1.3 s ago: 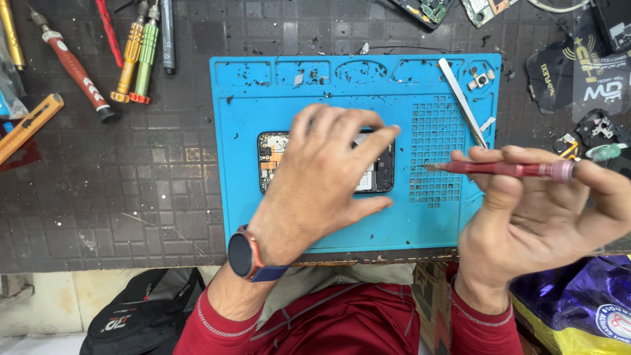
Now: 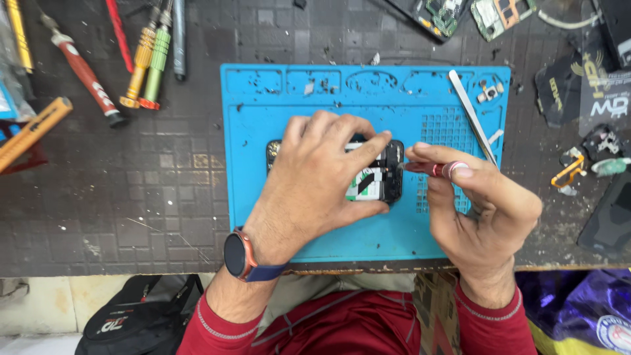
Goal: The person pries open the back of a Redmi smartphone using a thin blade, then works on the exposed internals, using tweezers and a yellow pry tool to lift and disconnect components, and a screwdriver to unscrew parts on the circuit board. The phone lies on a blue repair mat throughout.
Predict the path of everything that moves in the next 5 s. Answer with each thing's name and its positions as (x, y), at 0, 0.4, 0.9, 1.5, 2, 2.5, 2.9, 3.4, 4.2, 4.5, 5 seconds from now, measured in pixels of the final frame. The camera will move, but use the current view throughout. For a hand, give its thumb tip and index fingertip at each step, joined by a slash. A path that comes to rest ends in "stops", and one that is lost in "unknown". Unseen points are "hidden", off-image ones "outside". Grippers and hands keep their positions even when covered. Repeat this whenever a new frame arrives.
dark red precision screwdriver: (433, 170) (431, 176) (435, 171) (440, 176) (444, 172) (438, 170) (465, 165) (455, 152) (441, 156) (435, 163) (433, 158)
left hand: (378, 211)/(386, 138) (380, 213)/(388, 138) (377, 212)/(381, 141) (378, 213)/(381, 138) (379, 215)/(384, 139) (380, 216)/(385, 138) (392, 184)/(393, 156) (372, 155)/(371, 145) (368, 161)/(373, 151) stops
right hand: (433, 177)/(466, 169) (432, 181)/(467, 172) (432, 172)/(477, 167) (432, 182)/(484, 176) (434, 180)/(484, 178) (430, 172)/(482, 169) (472, 160)/(532, 165) (456, 153)/(509, 155) (432, 156)/(493, 156) (413, 160)/(474, 170) (431, 159)/(474, 150)

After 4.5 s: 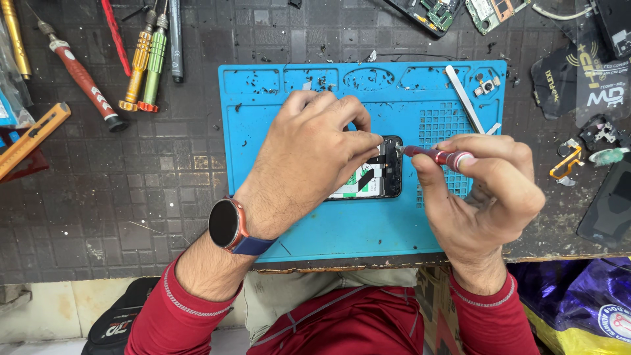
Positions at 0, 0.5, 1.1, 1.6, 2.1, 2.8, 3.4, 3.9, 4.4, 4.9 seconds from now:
dark red precision screwdriver: (436, 156) (433, 151) (429, 150) (434, 148) (441, 142) (443, 139) (466, 145) (439, 154) (410, 174) (424, 173)
right hand: (414, 153)/(474, 161) (432, 152)/(475, 141) (422, 157)/(462, 148) (425, 152)/(471, 141) (441, 145)/(486, 134) (442, 143)/(495, 126) (457, 141)/(524, 140) (431, 158)/(495, 140) (393, 184)/(433, 180) (417, 174)/(457, 168)

